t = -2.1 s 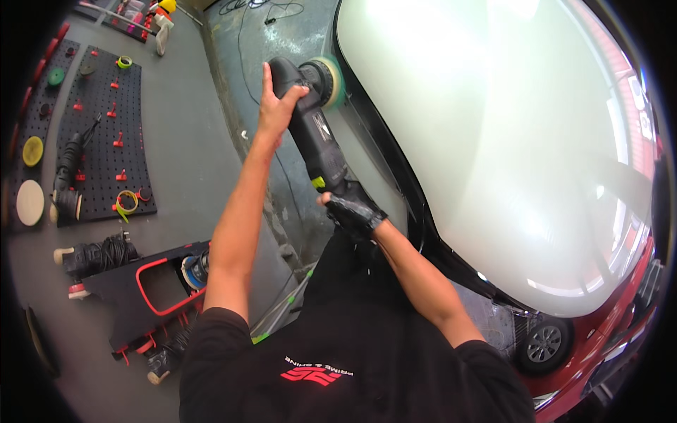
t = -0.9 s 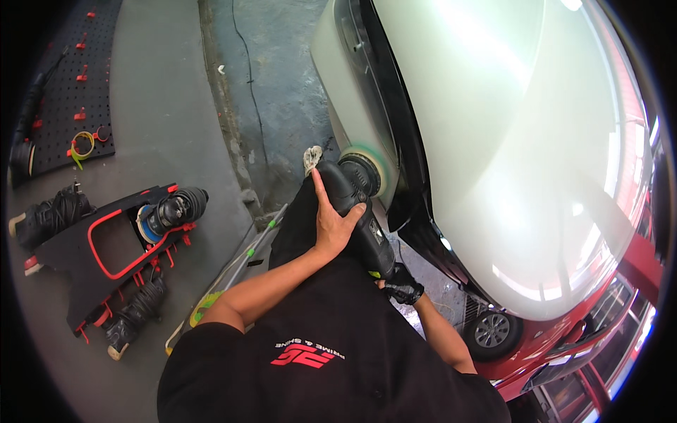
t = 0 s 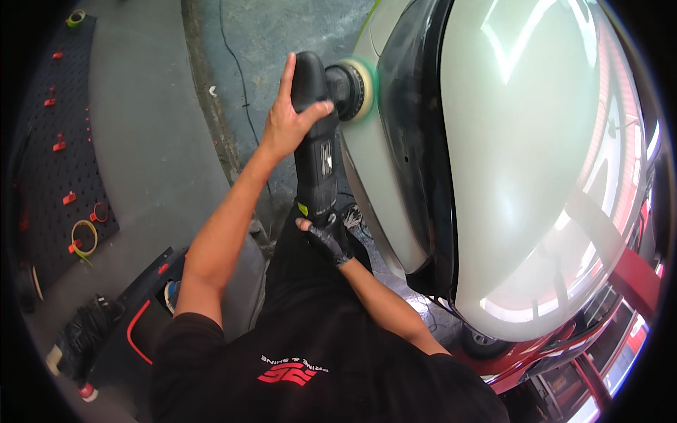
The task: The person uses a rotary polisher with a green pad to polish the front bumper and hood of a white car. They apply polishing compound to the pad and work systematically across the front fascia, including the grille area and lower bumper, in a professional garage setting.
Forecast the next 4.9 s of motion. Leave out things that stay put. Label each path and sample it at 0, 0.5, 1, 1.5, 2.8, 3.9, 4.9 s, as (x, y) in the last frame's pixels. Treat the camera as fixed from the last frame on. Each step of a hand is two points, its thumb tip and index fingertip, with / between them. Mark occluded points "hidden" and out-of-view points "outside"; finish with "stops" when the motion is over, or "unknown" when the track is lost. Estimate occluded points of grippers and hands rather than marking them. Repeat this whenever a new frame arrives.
black rotary polisher with green pad: (318, 137) (322, 145) (321, 139) (371, 253) (339, 202) (306, 102) (325, 116)
left hand: (330, 106)/(288, 54) (330, 109)/(289, 61) (330, 101)/(285, 60) (380, 246)/(320, 212) (332, 181)/(292, 159) (321, 97)/(301, 76) (334, 107)/(327, 100)
right hand: (298, 219)/(302, 216) (304, 229)/(312, 230) (308, 223)/(314, 216) (377, 311)/(376, 295) (349, 264)/(354, 254) (277, 151)/(279, 165) (301, 139)/(301, 152)

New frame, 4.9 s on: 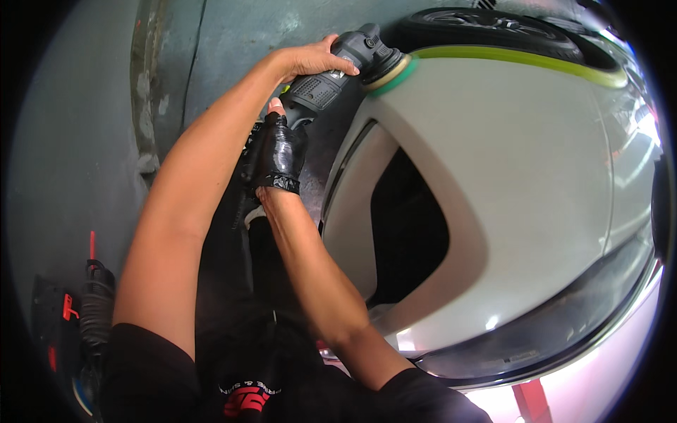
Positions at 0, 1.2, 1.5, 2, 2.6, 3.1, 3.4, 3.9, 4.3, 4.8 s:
black rotary polisher with green pad: (332, 78) (325, 191) (334, 130) (346, 140) (383, 131) (370, 168) (355, 210) (368, 173) (369, 175) (346, 269)
left hand: (358, 75)/(338, 42) (338, 197)/(305, 166) (351, 133)/(315, 94) (362, 152)/(320, 95) (391, 159)/(369, 89) (381, 197)/(355, 138) (367, 235)/(336, 194) (378, 203)/(356, 151) (376, 198)/(354, 147) (359, 285)/(317, 252)
right hand: (275, 102)/(265, 123) (308, 255)/(313, 257) (304, 200)/(308, 201) (311, 223)/(312, 221) (328, 220)/(326, 200) (328, 248)/(325, 242) (330, 282)/(328, 263) (326, 253)/(325, 245) (332, 253)/(328, 244) (344, 324)/(345, 318)

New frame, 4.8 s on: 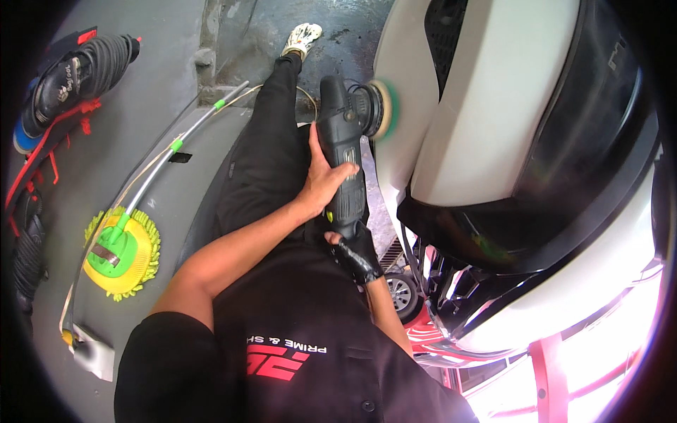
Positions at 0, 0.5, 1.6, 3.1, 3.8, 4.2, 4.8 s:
black rotary polisher with green pad: (343, 151) (371, 152) (356, 222) (391, 54) outside hidden hidden
left hand: (353, 168)/(314, 125) (379, 179)/(332, 118) (370, 248)/(357, 213) (408, 49)/(399, 13) unknown
right hand: (329, 234)/(332, 231) (339, 249)/(342, 244) (348, 297)/(356, 283) (336, 155)/(345, 145) (275, 18)/(297, 14) outside outside

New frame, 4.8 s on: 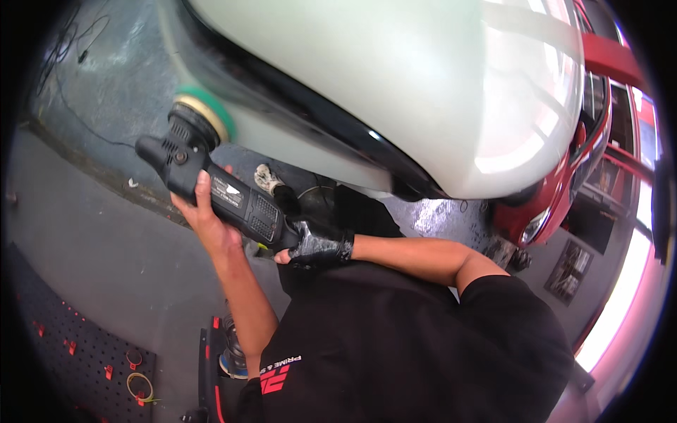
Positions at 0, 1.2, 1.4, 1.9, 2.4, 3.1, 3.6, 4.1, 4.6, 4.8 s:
black rotary polisher with green pad: (203, 178) (262, 210) (281, 219) (316, 222) (284, 224) (323, 227) (317, 216) (298, 219) (312, 218) (323, 219)
left hand: (206, 172)/(184, 167) (260, 211)/(229, 225) (286, 218)/(253, 230) (326, 233)/(287, 236) (298, 245)/(238, 233) (333, 232)/(303, 232) (324, 216)/(298, 228) (303, 212)/(272, 226) (319, 215)/(285, 236) (330, 214)/(297, 238)
right hand: (278, 261)/(273, 242) (346, 237)/(349, 227) (363, 237)/(364, 226) (386, 236)/(378, 227) (347, 256)/(344, 248) (387, 242)/(383, 231) (384, 235)/(384, 227) (359, 253)/(357, 248) (375, 242)/(370, 237) (384, 239)/(381, 235)

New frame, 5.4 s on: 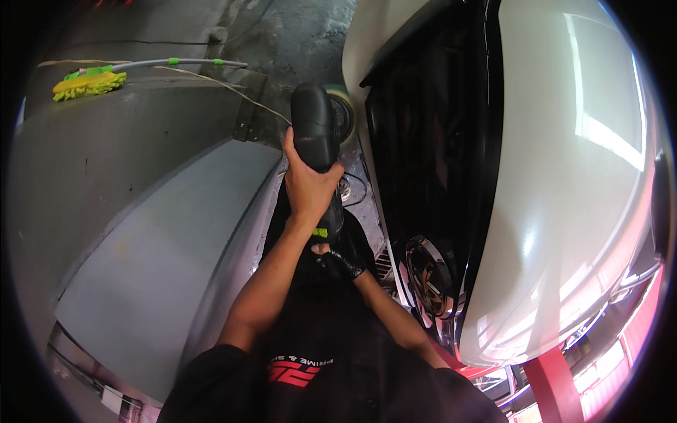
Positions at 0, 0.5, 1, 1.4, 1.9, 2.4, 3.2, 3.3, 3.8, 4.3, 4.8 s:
black rotary polisher with green pad: (318, 157) (316, 111) (309, 79) (324, 123) (310, 71) (306, 71) (313, 115) (312, 121) (325, 147) (314, 133) (349, 153)
left hand: (335, 163)/(291, 128) (326, 113)/(287, 81) (313, 69)/(300, 59) (318, 120)/(319, 113) (318, 64)/(310, 63) (319, 66)/(305, 59) (320, 115)/(288, 96) (317, 120)/(285, 102) (328, 149)/(299, 128) (322, 135)/(293, 115) (350, 149)/(359, 138)
right hand: (313, 250)/(313, 236) (304, 210)/(306, 196) (284, 144)/(293, 145) (308, 185)/(323, 186) (278, 114)/(285, 126) (275, 117)/(278, 128) (309, 194)/(311, 188) (309, 197)/(313, 189) (323, 217)/(327, 203) (314, 202)/(317, 196) (325, 207)/(335, 205)

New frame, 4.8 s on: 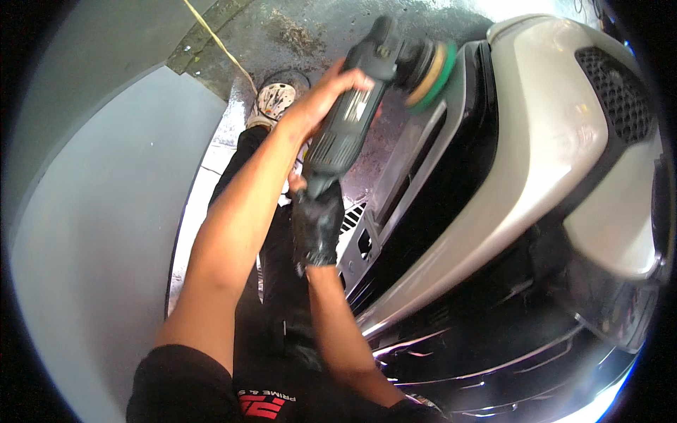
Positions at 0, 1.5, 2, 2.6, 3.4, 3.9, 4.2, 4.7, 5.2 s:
black rotary polisher with green pad: (362, 90) (340, 115) (330, 160) (320, 178) (312, 228) (316, 263) (317, 277) (315, 275) (332, 217)
left hand: (370, 82)/(378, 74) (348, 121)/(340, 92) (334, 168)/(333, 140) (318, 175)/(333, 178) (316, 242)/(305, 211) (320, 270)/(312, 245) (323, 283)/(318, 261) (324, 283)/(310, 252) (334, 222)/(326, 188)
right hand: (294, 175)/(308, 173) (293, 219)/(300, 224) (293, 248)/(301, 247) (289, 253)/(292, 252) (291, 306)/(297, 306) (302, 316)/(305, 317) (302, 324)/(305, 324) (296, 314)/(299, 311) (307, 254)/(311, 254)

